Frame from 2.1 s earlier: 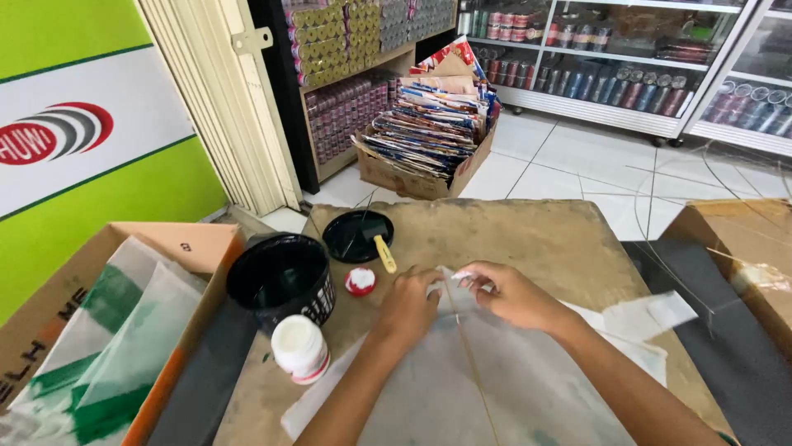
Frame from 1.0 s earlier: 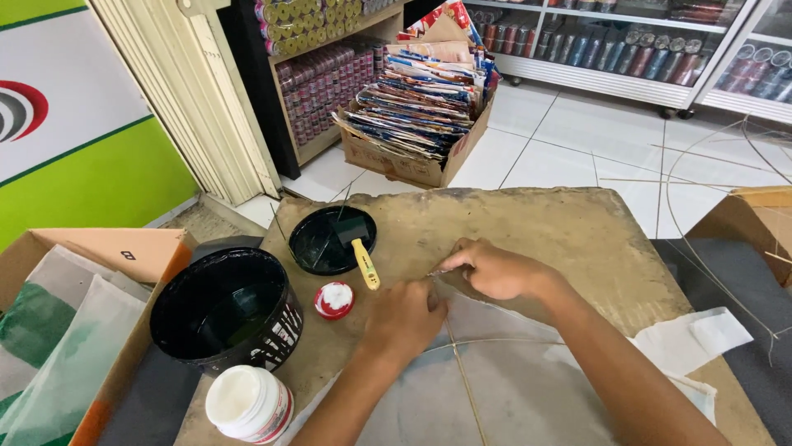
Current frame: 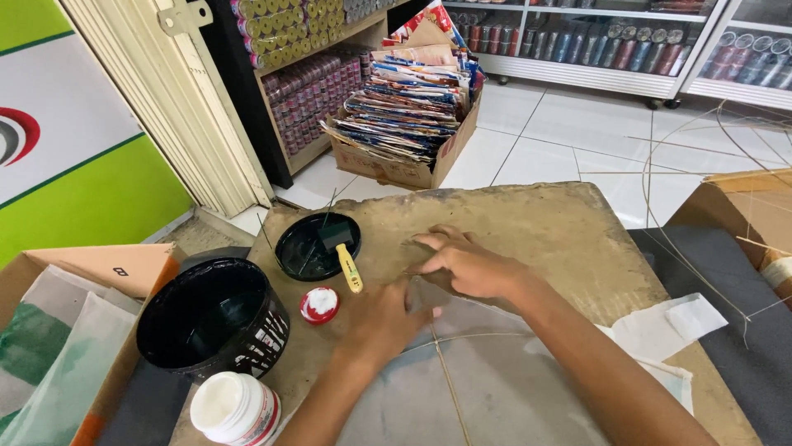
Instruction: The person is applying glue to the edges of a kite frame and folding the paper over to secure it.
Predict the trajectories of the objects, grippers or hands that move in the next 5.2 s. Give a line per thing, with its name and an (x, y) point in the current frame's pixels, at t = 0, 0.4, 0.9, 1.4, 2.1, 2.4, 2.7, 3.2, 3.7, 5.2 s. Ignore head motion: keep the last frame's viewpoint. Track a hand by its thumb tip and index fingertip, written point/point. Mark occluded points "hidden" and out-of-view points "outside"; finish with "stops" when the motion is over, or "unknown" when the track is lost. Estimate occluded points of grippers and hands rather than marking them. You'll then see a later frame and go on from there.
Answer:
left hand: (429, 308)/(410, 311) (436, 307)/(413, 324) (441, 328)/(407, 332) (443, 325)/(408, 330) (424, 316)/(404, 307) (422, 314)/(407, 294) (423, 316)/(408, 288) (425, 316)/(410, 284) (426, 316)/(410, 284) (425, 315)/(414, 293)
right hand: (460, 274)/(416, 280) (461, 265)/(411, 267) (439, 280)/(408, 278) (477, 278)/(413, 259) (433, 280)/(425, 235) (428, 286)/(428, 245) (427, 284)/(419, 241) (425, 288)/(411, 244) (431, 282)/(415, 237) (456, 295)/(409, 252)

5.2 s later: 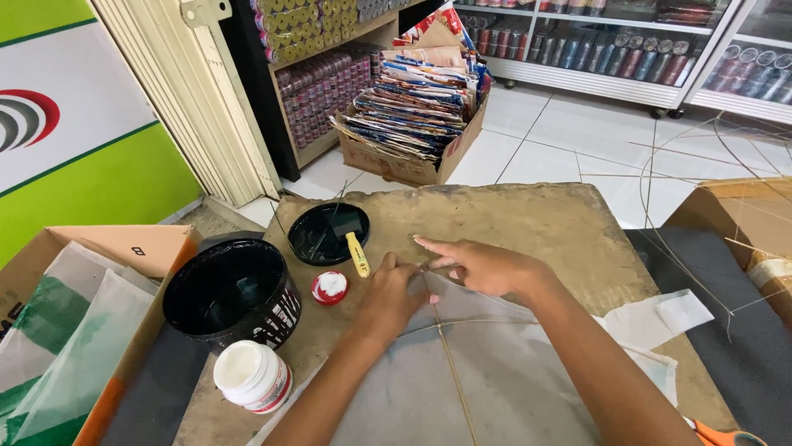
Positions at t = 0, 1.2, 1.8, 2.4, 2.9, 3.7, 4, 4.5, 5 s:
white paper kite with bamboo frame: (457, 387) (459, 388) (458, 387) (459, 386) (458, 386) (468, 434) outside outside outside
left hand: (430, 298)/(420, 278) (431, 302)/(422, 279) (431, 300)/(420, 282) (428, 304)/(415, 284) (435, 297)/(419, 281) (419, 337)/(417, 303) outside/(470, 425) outside outside
right hand: (460, 278)/(417, 237) (459, 296)/(416, 247) (462, 281)/(418, 233) (458, 276)/(417, 229) (458, 281)/(416, 233) (478, 301)/(468, 243) outside/(496, 423) outside outside

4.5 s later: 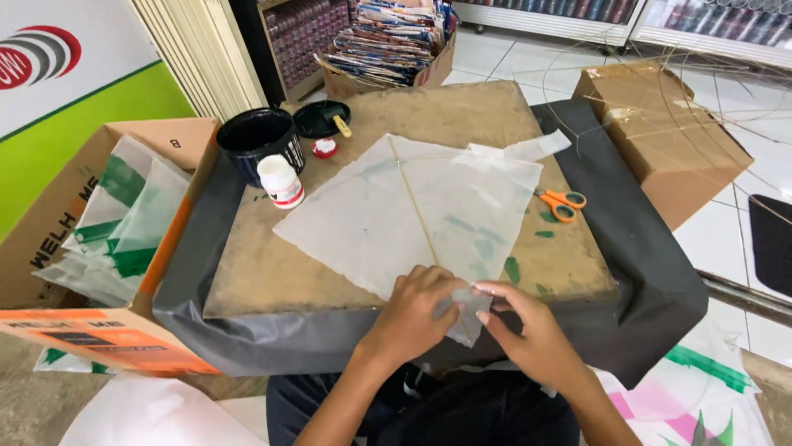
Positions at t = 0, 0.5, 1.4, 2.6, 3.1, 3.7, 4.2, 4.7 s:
white paper kite with bamboo frame: (416, 211) (420, 222) (425, 211) (435, 224) (438, 231) (434, 242) stops
left hand: (460, 305)/(469, 288) (460, 333)/(470, 309) (480, 319)/(484, 308) (490, 320)/(495, 317) (495, 323)/(499, 322) (482, 326)/(491, 320) (486, 332)/(491, 332) (471, 313)/(494, 331)
right hand: (479, 312)/(470, 283) (493, 343)/(484, 312) (498, 356)/(485, 331) (511, 346)/(484, 318) (542, 316)/(488, 325) (543, 320)/(484, 329) (539, 315)/(486, 331) (561, 317)/(496, 333)

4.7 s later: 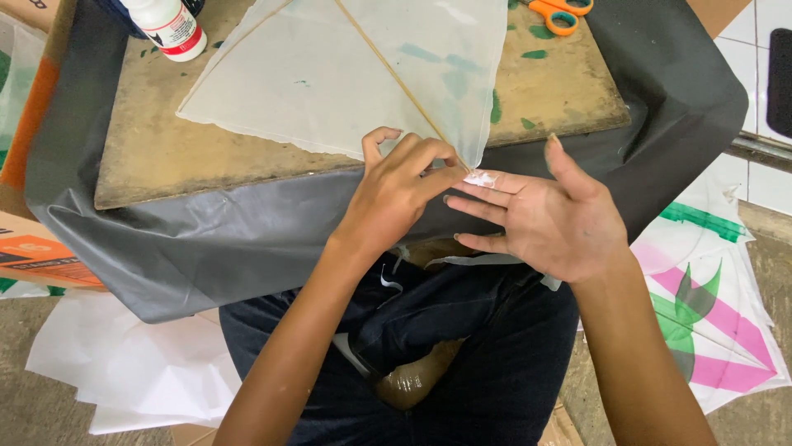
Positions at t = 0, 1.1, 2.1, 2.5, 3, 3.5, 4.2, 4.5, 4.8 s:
white paper kite with bamboo frame: (374, 52) (375, 44) (371, 32) (365, 13) outside stops
left hand: (430, 162)/(459, 178) (439, 155)/(469, 165) (438, 132)/(472, 140) (447, 115)/(476, 104) (458, 99)/(480, 88) (459, 101)/(482, 94) (464, 102)/(485, 99) stops
right hand: (550, 139)/(460, 178) (556, 142)/(480, 163) (584, 152)/(509, 144) (558, 128)/(528, 105) (485, 175)/(483, 128) (476, 175)/(493, 118) (471, 164)/(491, 111) (472, 166)/(499, 114) (488, 168)/(502, 119)

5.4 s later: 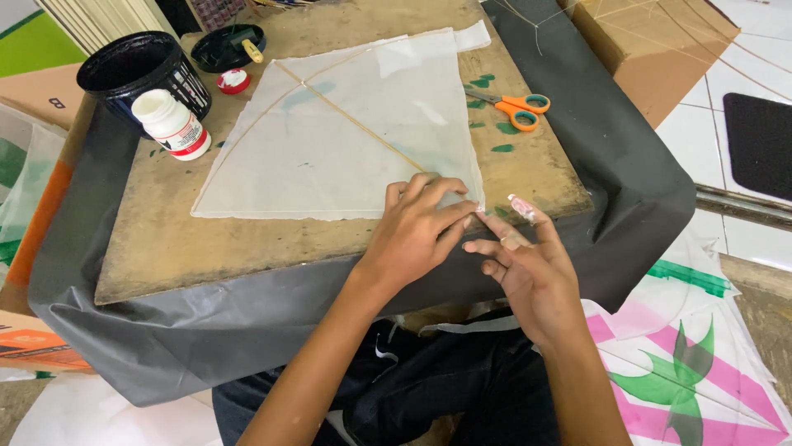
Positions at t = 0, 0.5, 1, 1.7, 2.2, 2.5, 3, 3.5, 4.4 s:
left hand: (468, 220)/(473, 212) (467, 221)/(471, 217) (467, 224)/(473, 212) (476, 239)/(480, 199) (471, 217)/(475, 164) (431, 181)/(439, 155) (365, 140)/(371, 121) (195, 64)/(193, 46) (156, 131)/(111, 80)
right hand: (508, 243)/(512, 209) (493, 246)/(517, 183) (489, 249)/(524, 177) (522, 226)/(547, 168) (526, 205)/(547, 145) (520, 182)/(527, 121) (429, 136)/(426, 74) (256, 56)/(247, 23) (161, 101)/(148, 108)

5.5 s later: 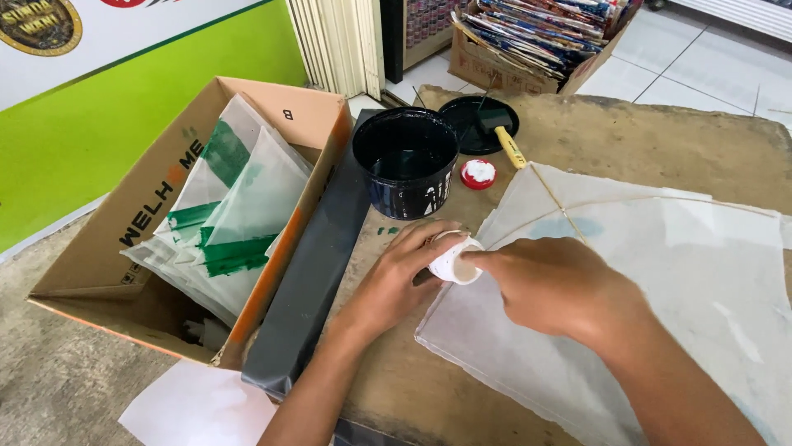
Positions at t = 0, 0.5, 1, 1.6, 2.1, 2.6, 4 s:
white paper kite with bamboo frame: (625, 291) (625, 291) (625, 291) (625, 291) (625, 291) (625, 291) (635, 320)
white glue jar with red label: (450, 256) (450, 255) (453, 255) (450, 253) (448, 246) (434, 244) (463, 271)
left hand: (442, 283)/(467, 238) (441, 278)/(459, 232) (442, 279)/(463, 235) (444, 279)/(454, 229) (444, 277)/(441, 217) (452, 262)/(428, 196) (638, 356)/(624, 283)
right hand: (526, 285)/(486, 277) (514, 282)/(479, 266) (515, 288)/(481, 272) (515, 264)/(460, 276) (503, 260)/(471, 269) (519, 237)/(463, 219) (772, 367)/(730, 311)

